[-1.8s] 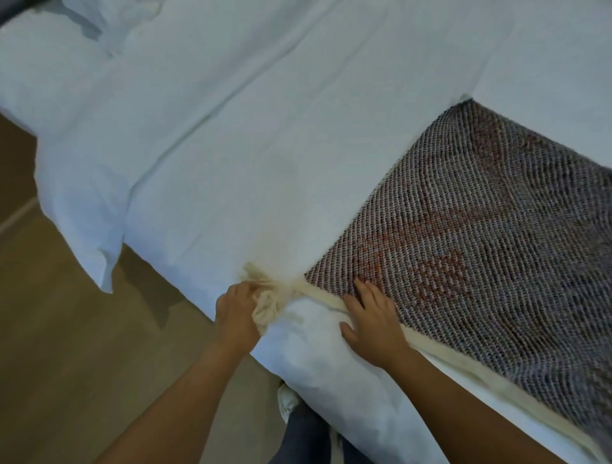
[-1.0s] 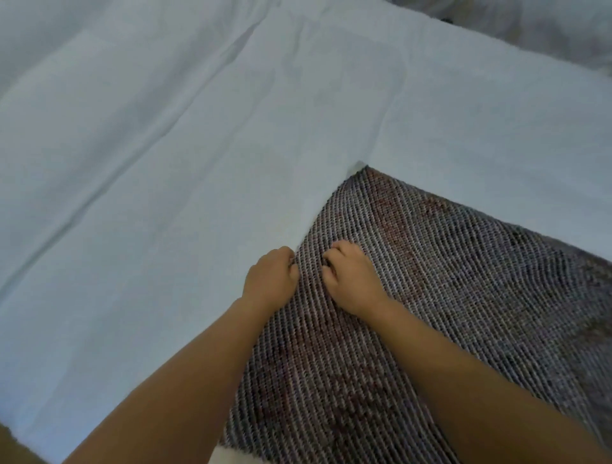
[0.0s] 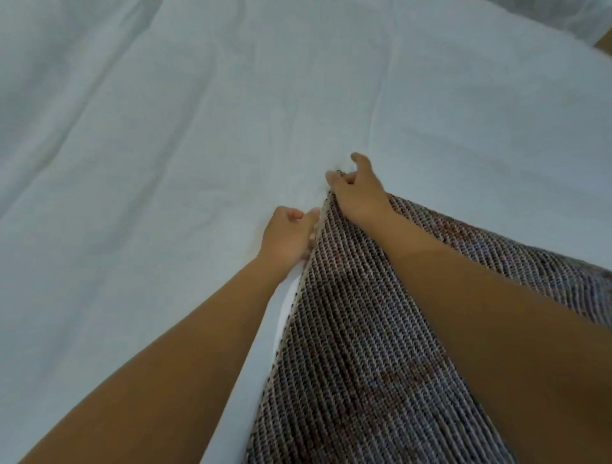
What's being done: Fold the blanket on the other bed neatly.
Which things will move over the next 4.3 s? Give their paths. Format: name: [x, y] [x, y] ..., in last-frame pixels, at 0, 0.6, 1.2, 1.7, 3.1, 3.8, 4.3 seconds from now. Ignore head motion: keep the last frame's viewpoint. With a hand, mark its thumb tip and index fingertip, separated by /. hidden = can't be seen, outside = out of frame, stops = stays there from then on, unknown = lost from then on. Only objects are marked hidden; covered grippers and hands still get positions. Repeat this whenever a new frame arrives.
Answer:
gray and red woven blanket with tassels: [421, 359] [512, 389] [485, 387] [485, 387] [487, 348] [482, 343] [429, 371]
left hand: [321, 206]/[309, 217] [319, 356]/[301, 352] outside outside outside outside [507, 293]/[509, 299]
right hand: [332, 172]/[347, 155] [320, 400]/[330, 352] outside outside outside outside outside

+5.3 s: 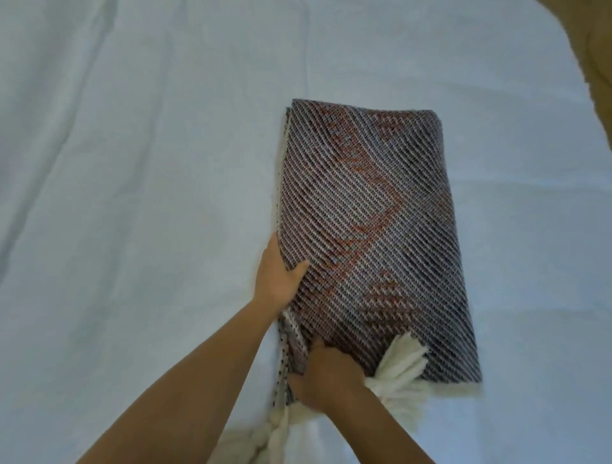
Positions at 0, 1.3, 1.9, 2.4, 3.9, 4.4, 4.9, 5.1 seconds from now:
gray and red woven blanket with tassels: [371, 244] [374, 231] [361, 208] [356, 201] [388, 327] [399, 330] [379, 309] [373, 308]
left hand: [315, 255]/[293, 228] [317, 194]/[291, 182] [313, 98]/[309, 106] [288, 92]/[287, 109] [283, 414]/[290, 374] [367, 294]/[343, 253] [371, 271]/[336, 226] [354, 273]/[318, 228]
right hand: [289, 370]/[315, 343] [338, 228]/[345, 227] [388, 134]/[408, 129] [403, 118]/[428, 114] [485, 414]/[465, 363] [480, 268]/[482, 277] [448, 224]/[440, 230] [447, 223]/[447, 231]

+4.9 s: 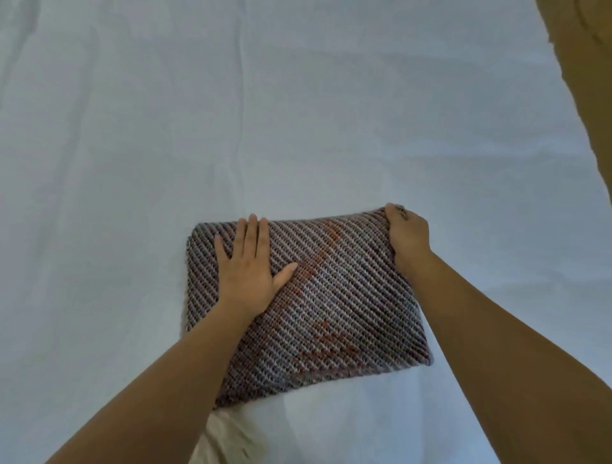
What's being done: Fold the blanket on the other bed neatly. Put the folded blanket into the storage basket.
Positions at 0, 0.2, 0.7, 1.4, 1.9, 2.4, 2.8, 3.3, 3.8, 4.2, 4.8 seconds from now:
gray and red woven blanket with tassels: [308, 298] [305, 297] [302, 301] [306, 302] [310, 306] outside hidden hidden hidden hidden hidden
left hand: [294, 260]/[260, 215] [282, 263]/[243, 219] [261, 310]/[222, 271] [250, 358]/[180, 332] [256, 296]/[234, 283] outside/[576, 411] unknown
right hand: [382, 205]/[378, 212] [382, 204]/[388, 212] [341, 277]/[353, 244] [351, 318]/[387, 280] [375, 277]/[383, 275] outside unknown

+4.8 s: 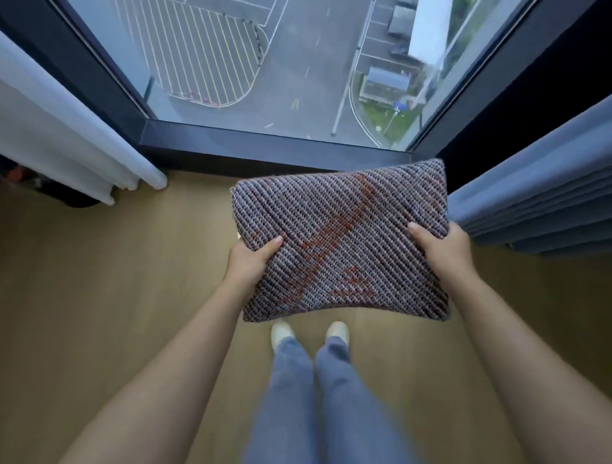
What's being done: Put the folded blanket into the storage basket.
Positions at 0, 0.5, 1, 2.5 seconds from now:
gray and red woven blanket with tassels: [344, 241] [308, 231] [291, 246] [290, 250]
left hand: [281, 240]/[272, 233] [272, 236]/[265, 235] [269, 249]/[247, 229] [286, 276]/[275, 242]
right hand: [410, 222]/[417, 218] [340, 222]/[347, 219] [311, 244]/[328, 219] [293, 269]/[282, 235]

